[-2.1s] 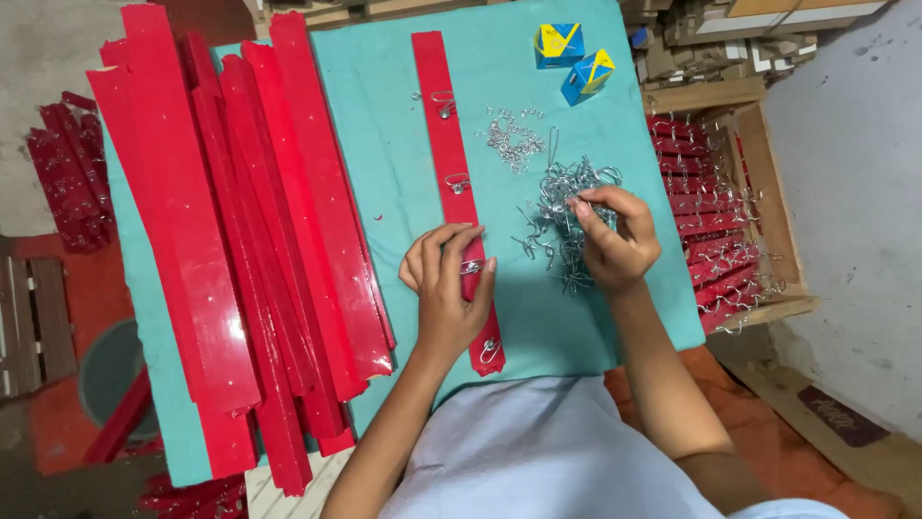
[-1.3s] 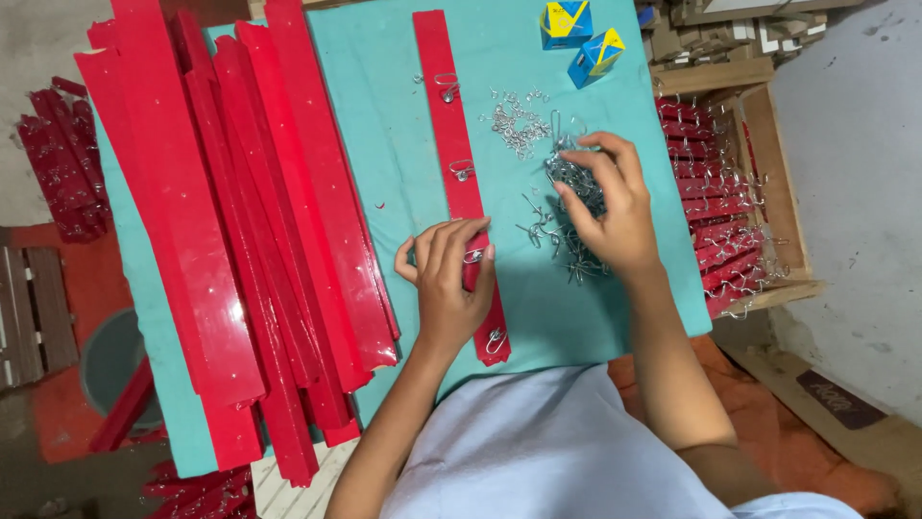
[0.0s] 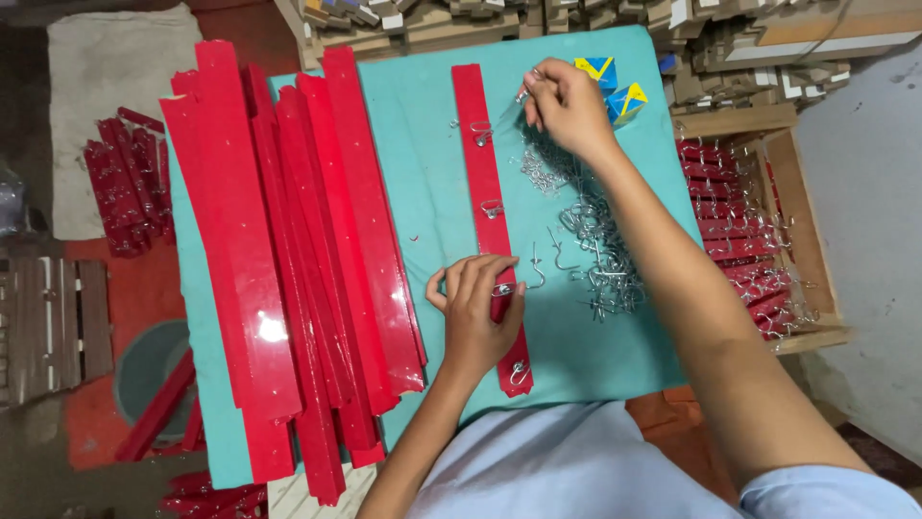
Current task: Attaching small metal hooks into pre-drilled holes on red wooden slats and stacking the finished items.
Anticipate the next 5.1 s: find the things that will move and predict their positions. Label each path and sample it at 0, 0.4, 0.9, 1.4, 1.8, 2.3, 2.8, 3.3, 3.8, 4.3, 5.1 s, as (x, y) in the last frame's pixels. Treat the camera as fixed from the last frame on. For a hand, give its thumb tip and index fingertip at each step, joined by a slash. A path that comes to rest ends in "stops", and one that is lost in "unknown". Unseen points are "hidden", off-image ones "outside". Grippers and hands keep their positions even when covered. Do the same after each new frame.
red slat with hooks: (490, 228) (489, 232) (488, 226) (487, 224) (488, 222) (487, 231) (487, 240) (490, 230) (489, 229) (486, 225) (588, 232)
metal screw hook: (521, 95) (489, 66) (489, 68) (481, 65) (463, 74) (460, 79) (462, 64) (462, 59) (463, 53) (465, 46) (664, 30)
left hand: (520, 284)/(518, 266) (512, 284)/(510, 262) (510, 282)/(507, 261) (515, 280)/(514, 259) (516, 285)/(525, 264) (510, 286)/(522, 271) (508, 304)/(531, 301) (522, 306)/(541, 302) (516, 308)/(541, 299) (510, 302)/(531, 293) (552, 368)/(530, 303)
right hand: (527, 75)/(527, 100) (496, 42)/(490, 62) (497, 40)/(489, 56) (486, 50)/(490, 53) (487, 76)/(474, 65) (481, 78)/(469, 57) (443, 97)/(435, 58) (413, 6)/(440, 86) (406, 31)/(435, 87) (508, 103)/(493, 121) (600, 207)/(603, 209)

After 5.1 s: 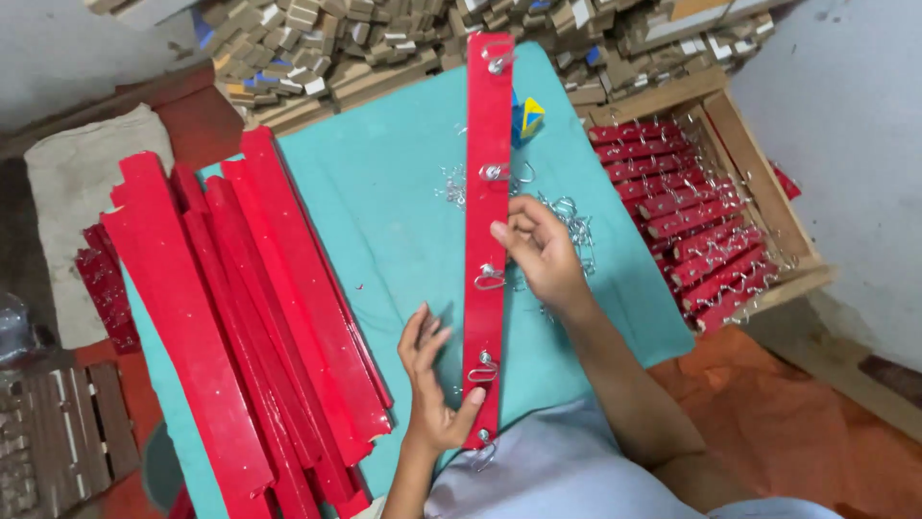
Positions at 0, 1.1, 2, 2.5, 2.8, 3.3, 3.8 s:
red slat with hooks: (486, 252) (672, 375) (828, 196) (742, 176) (715, 160) (710, 162) (727, 147)
metal screw hook: (497, 59) (859, 303) outside (828, 124) (788, 131) (775, 140) hidden
left hand: (479, 388)/(448, 331) (545, 473)/(536, 461) (769, 258)/(749, 267) (761, 187)/(713, 194) (736, 157)/(689, 166) (669, 181)/(639, 182) (748, 188)/(727, 170)
right hand: (496, 226)/(501, 226) (727, 356)/(716, 354) (843, 185)/(837, 191) (742, 171)/(734, 179) (716, 171)/(705, 180) (721, 182)/(712, 184) (721, 187)/(707, 177)

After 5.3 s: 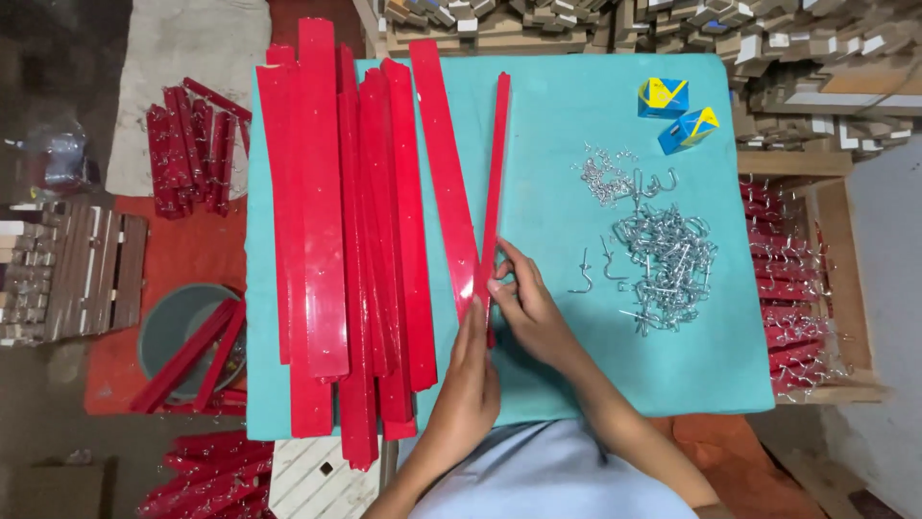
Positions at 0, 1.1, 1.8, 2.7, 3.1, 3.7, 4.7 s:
red wooden slat: (494, 202) (530, 239) (515, 205) stops
small metal screw eye: hidden hidden hidden (567, 136) (519, 114) stops
left hand: (488, 359)/(479, 304) (525, 375)/(511, 317) (537, 364)/(525, 302) (531, 356)/(536, 296) (528, 358)/(534, 296) stops
right hand: (494, 283)/(498, 240) (519, 279)/(524, 269) (568, 205)/(566, 201) (573, 137)/(565, 136) (518, 113)/(522, 108) (525, 113)/(528, 116) (525, 124)/(521, 117)

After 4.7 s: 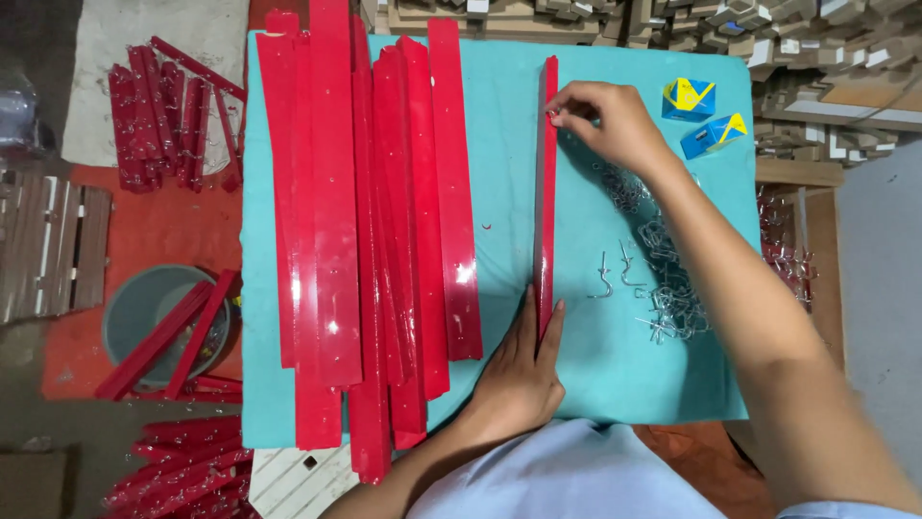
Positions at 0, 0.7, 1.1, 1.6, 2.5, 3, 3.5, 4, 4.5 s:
small metal screw eye: (550, 114) (529, 110) (512, 125) (525, 101) (553, 110) (556, 116) (549, 107) stops
right hand: (554, 120)/(550, 114) (536, 110)/(529, 104) (526, 129)/(520, 122) (536, 102)/(531, 98) (566, 113)/(562, 113) (565, 132)/(554, 99) (564, 114)/(556, 109) (567, 132)/(555, 102) (563, 117)/(561, 121)

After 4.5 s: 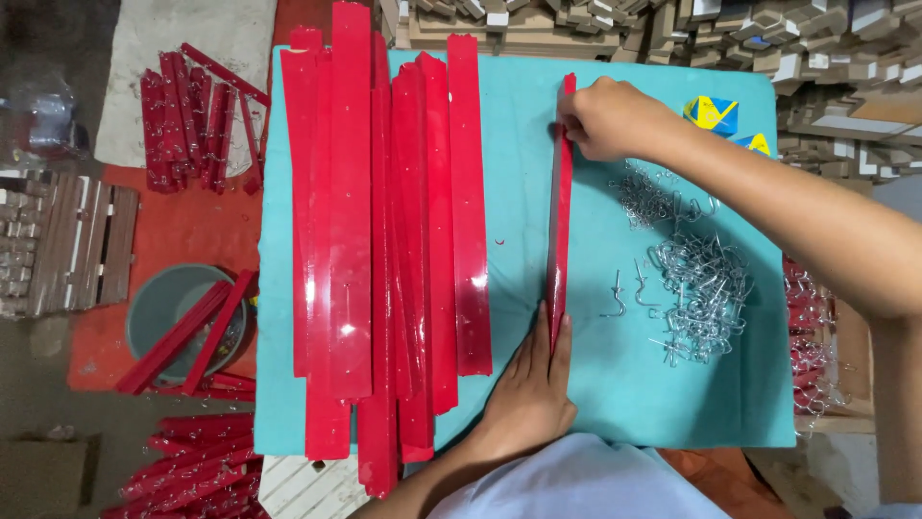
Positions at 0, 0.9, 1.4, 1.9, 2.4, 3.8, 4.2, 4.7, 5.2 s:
right hand: (578, 131)/(576, 135) (573, 135)/(590, 143) (603, 124)/(557, 132) (593, 134)/(575, 120) (569, 134)/(592, 158) (577, 134)/(595, 156) (601, 128)/(577, 129) (579, 135)/(586, 156) (632, 184)/(655, 174)

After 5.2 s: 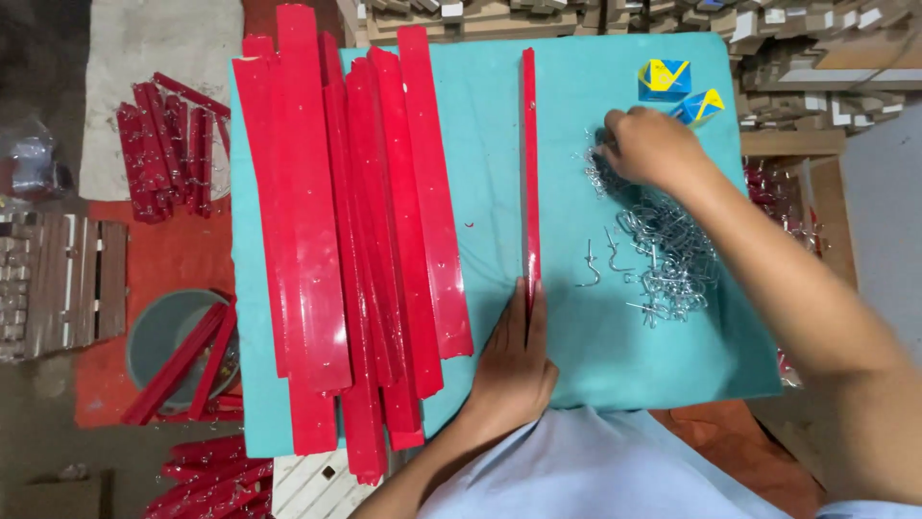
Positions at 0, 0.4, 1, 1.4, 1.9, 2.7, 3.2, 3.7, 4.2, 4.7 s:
small metal screw eye: hidden (605, 170) (538, 333) (525, 328) (549, 343) (551, 310) stops
left hand: (538, 355)/(538, 292) (553, 339)/(517, 278) (541, 344)/(548, 327) (522, 330)/(533, 335) (545, 346)/(550, 358) (558, 350)/(533, 291) stops
right hand: (596, 153)/(618, 141) (611, 170)/(613, 167) (545, 339)/(547, 328) (549, 336)/(539, 324) (557, 342)/(558, 338) (554, 308)/(556, 310) (548, 324)/(555, 306) (548, 309)/(547, 307) (547, 327)/(546, 287) (546, 309)/(557, 314)

